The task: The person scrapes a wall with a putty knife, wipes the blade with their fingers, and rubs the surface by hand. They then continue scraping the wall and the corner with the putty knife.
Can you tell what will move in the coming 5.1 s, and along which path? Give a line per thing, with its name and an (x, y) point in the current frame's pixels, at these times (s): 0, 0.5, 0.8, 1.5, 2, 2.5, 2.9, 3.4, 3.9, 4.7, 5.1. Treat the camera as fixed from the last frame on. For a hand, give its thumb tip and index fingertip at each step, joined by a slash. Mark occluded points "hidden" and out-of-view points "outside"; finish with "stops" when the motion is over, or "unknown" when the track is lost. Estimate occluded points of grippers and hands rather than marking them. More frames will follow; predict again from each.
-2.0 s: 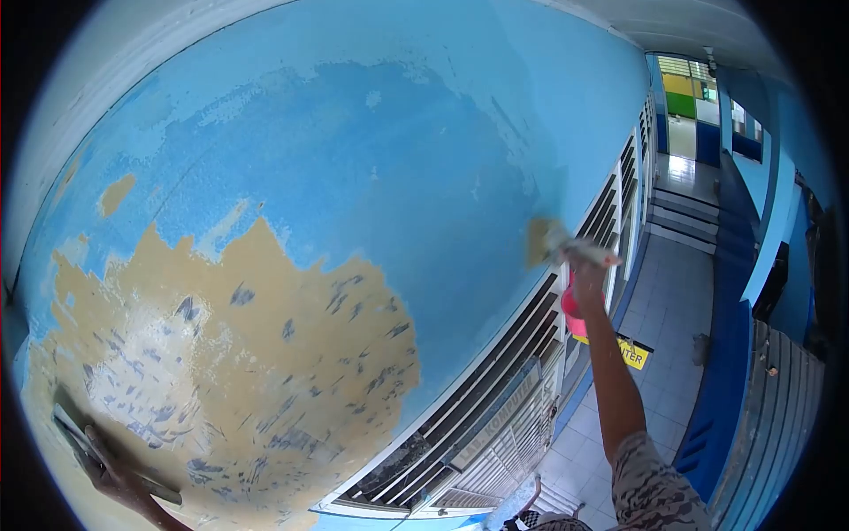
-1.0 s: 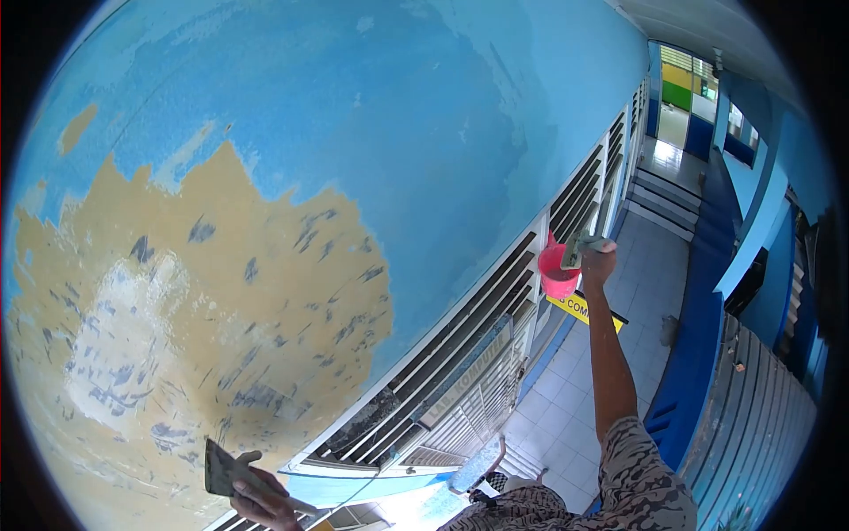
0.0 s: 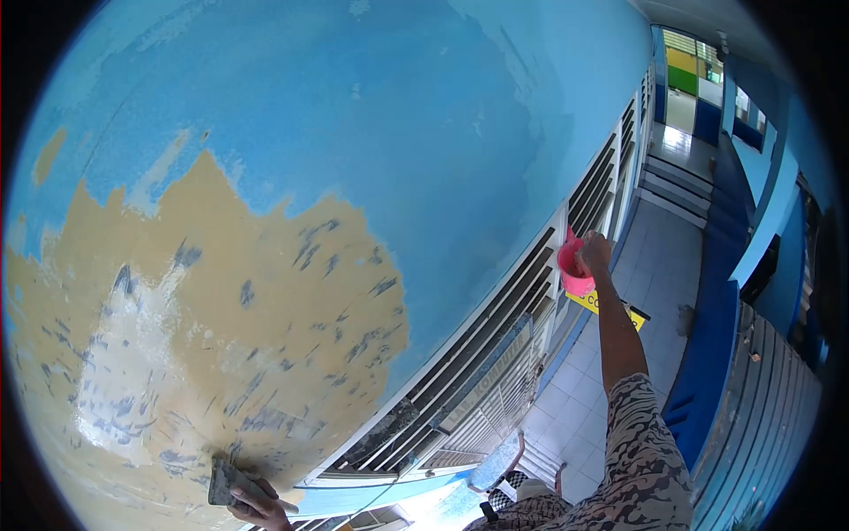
putty knife with long pale handle: (248, 493) (249, 494) (250, 493) (255, 494) (382, 474) (441, 473) (420, 432) (417, 425) (422, 427) (424, 416) (424, 407)
left hand: (228, 484)/(247, 479) (231, 485)/(246, 479) (228, 484)/(245, 479) (231, 486)/(252, 477) (357, 468)/(367, 461) (417, 443)/(426, 445) (394, 397)/(406, 398) (391, 390)/(403, 397) (396, 394)/(405, 401) (396, 383)/(410, 395) (400, 377)/(412, 391)
right hand: (584, 239)/(586, 241) (593, 238)/(598, 238) (595, 240)/(605, 238) (525, 352)/(531, 357) (418, 454)/(409, 439) (432, 452)/(422, 457) (411, 402)/(403, 409) (408, 392)/(401, 401) (411, 397)/(412, 414) (417, 388)/(415, 405) (416, 383)/(415, 403)

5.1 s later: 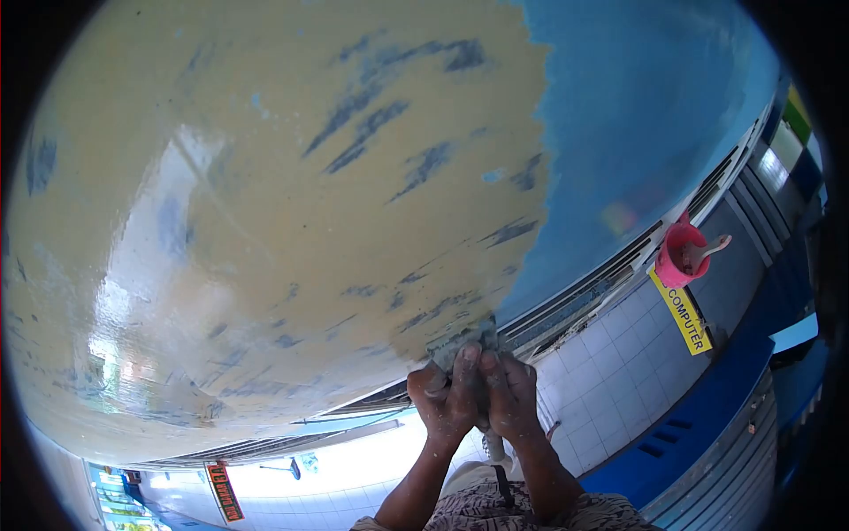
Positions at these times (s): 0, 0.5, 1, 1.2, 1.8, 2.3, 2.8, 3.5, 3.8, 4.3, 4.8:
putty knife with long pale handle: (482, 392) (494, 387) (506, 383) (512, 379) (531, 361) (543, 355) (552, 364) (579, 341) (585, 342) (619, 280) (566, 337)
left hand: (464, 345)/(472, 365) (479, 341)/(486, 355) (490, 327)/(493, 335) (499, 322)/(500, 328) (517, 297)/(521, 297) (534, 280)/(533, 275) (542, 259)/(540, 257) (555, 209)/(558, 221) (524, 127)/(549, 192) outside/(539, 69) (392, 21)/(486, 148)
right hand: (482, 356)/(469, 374) (499, 348)/(481, 363) (515, 332)/(493, 347) (522, 326)/(498, 345) (539, 301)/(504, 321) (559, 284)/(521, 311) (576, 270)/(531, 298) (600, 222)/(547, 260) (607, 166)/(561, 202) (591, 1)/(507, 174) (507, 4)/(481, 214)

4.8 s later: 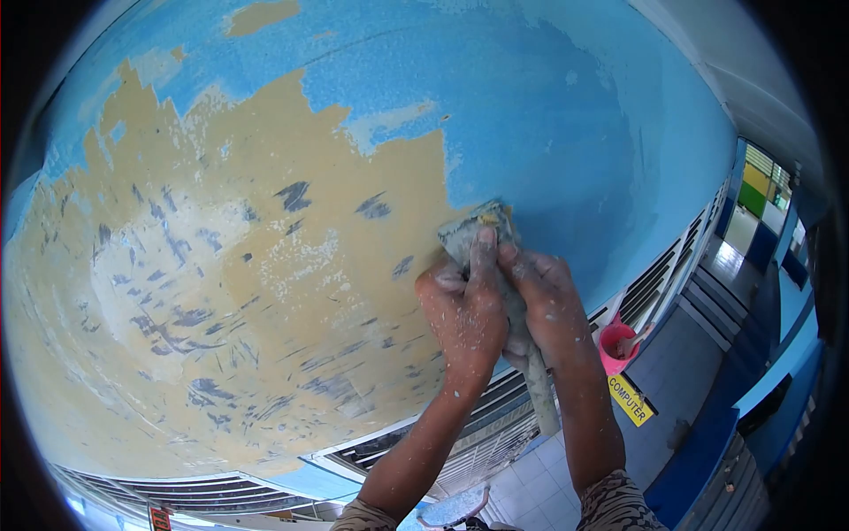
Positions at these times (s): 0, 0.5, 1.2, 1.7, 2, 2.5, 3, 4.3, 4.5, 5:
putty knife with long pale handle: (515, 311) (505, 311) (501, 309) (505, 262) (510, 241) (491, 280) (477, 259) (437, 241) (427, 254) (419, 190)
left hand: (483, 235)/(494, 266) (471, 227)/(482, 248) (462, 197)/(474, 226) (461, 150)/(467, 182) (450, 138)/(457, 164) (430, 157)/(452, 174) (412, 134)/(430, 165) (352, 98)/(375, 125) (336, 102)/(360, 154) (318, 48)/(336, 85)
right hand: (506, 241)/(491, 284) (495, 228)/(477, 283) (486, 203)/(469, 240) (483, 159)/(458, 207) (481, 135)/(458, 191) (471, 156)/(451, 204) (433, 141)/(413, 204) (379, 107)/(361, 172) (368, 122)/(356, 188) (343, 54)/(327, 121)

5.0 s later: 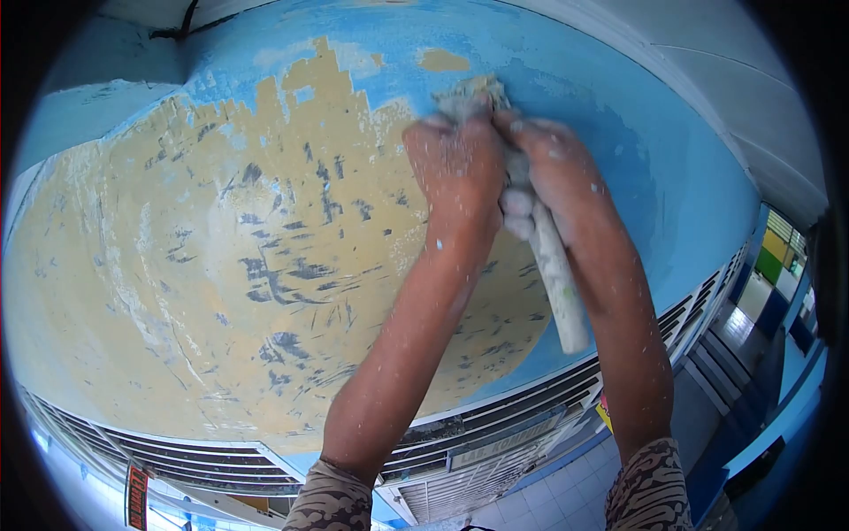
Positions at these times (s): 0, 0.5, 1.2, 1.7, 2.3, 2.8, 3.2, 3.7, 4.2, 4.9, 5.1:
putty knife with long pale handle: (533, 212) (522, 204) (527, 164) (512, 161) (481, 398) (471, 476) (466, 478) (467, 473) (455, 482) (457, 485) (470, 485)
left hand: (483, 104)/(490, 133) (459, 98)/(468, 120) (447, 54)/(458, 73) (440, 44)/(448, 59) (460, 355)/(465, 361) (423, 491)/(434, 487) (452, 473)/(447, 459) (438, 471)/(438, 483) (431, 470)/(435, 470) (432, 472)/(432, 471) (444, 473)/(443, 474)
right hand: (506, 117)/(490, 157) (487, 106)/(472, 132) (470, 64)/(453, 84) (466, 46)/(452, 78) (487, 350)/(464, 362) (491, 485)/(490, 478) (464, 485)/(462, 479) (467, 483)/(470, 490) (460, 485)/(462, 485) (452, 495)/(455, 499) (463, 492)/(464, 494)

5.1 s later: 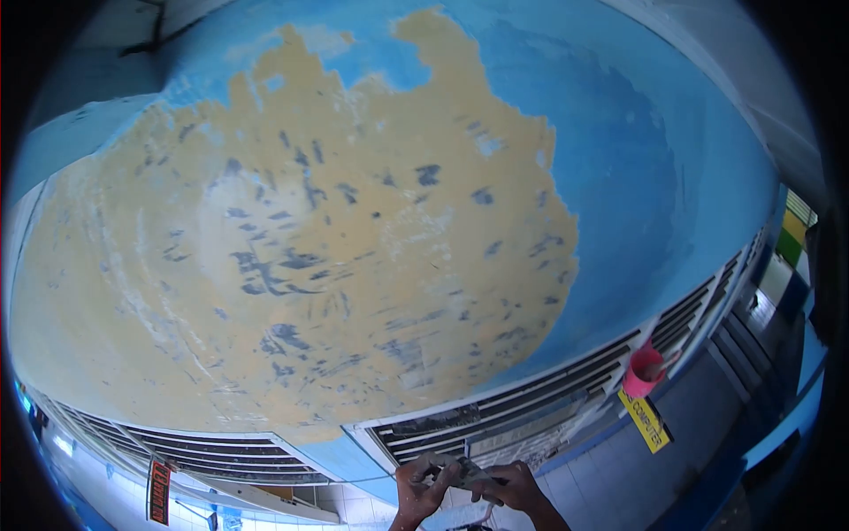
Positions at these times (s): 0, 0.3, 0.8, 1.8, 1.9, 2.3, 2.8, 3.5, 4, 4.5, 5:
putty knife with long pale handle: (480, 478) (497, 478) (527, 475) (459, 462) (445, 463) (449, 450) (486, 319) (459, 225) (474, 228) (481, 195) (462, 195)
left hand: (454, 465)/(452, 465) (465, 468)/(464, 468) (465, 470)/(463, 470) (447, 430)/(458, 438) (423, 423)/(434, 429) (437, 409)/(453, 416) (492, 381)/(478, 322) unknown
right hand: (473, 484)/(475, 486) (487, 486)/(489, 490) (514, 478)/(508, 477) (463, 487)/(462, 449) (469, 484)/(463, 455) (455, 425)/(443, 407) (464, 216)/(460, 193) (444, 138)/(423, 112) (448, 146)/(420, 119) (445, 123)/(416, 106) (419, 117)/(393, 103)

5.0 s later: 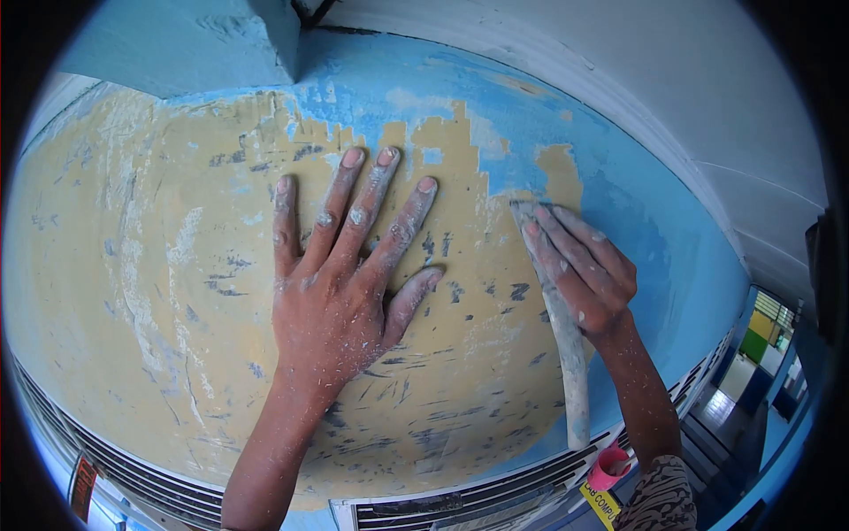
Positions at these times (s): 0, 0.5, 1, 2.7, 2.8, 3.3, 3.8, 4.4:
putty knife with long pale handle: (564, 319) (561, 286) (554, 310) (557, 220) (559, 268) (570, 226) (590, 214) (587, 212)
right hand: (538, 244)/(529, 226) (527, 205)/(518, 185) (517, 210)/(509, 190) (540, 146)/(533, 110) (543, 160)/(532, 128) (544, 145)/(536, 114) (545, 136)/(539, 100) (544, 136)/(540, 102)

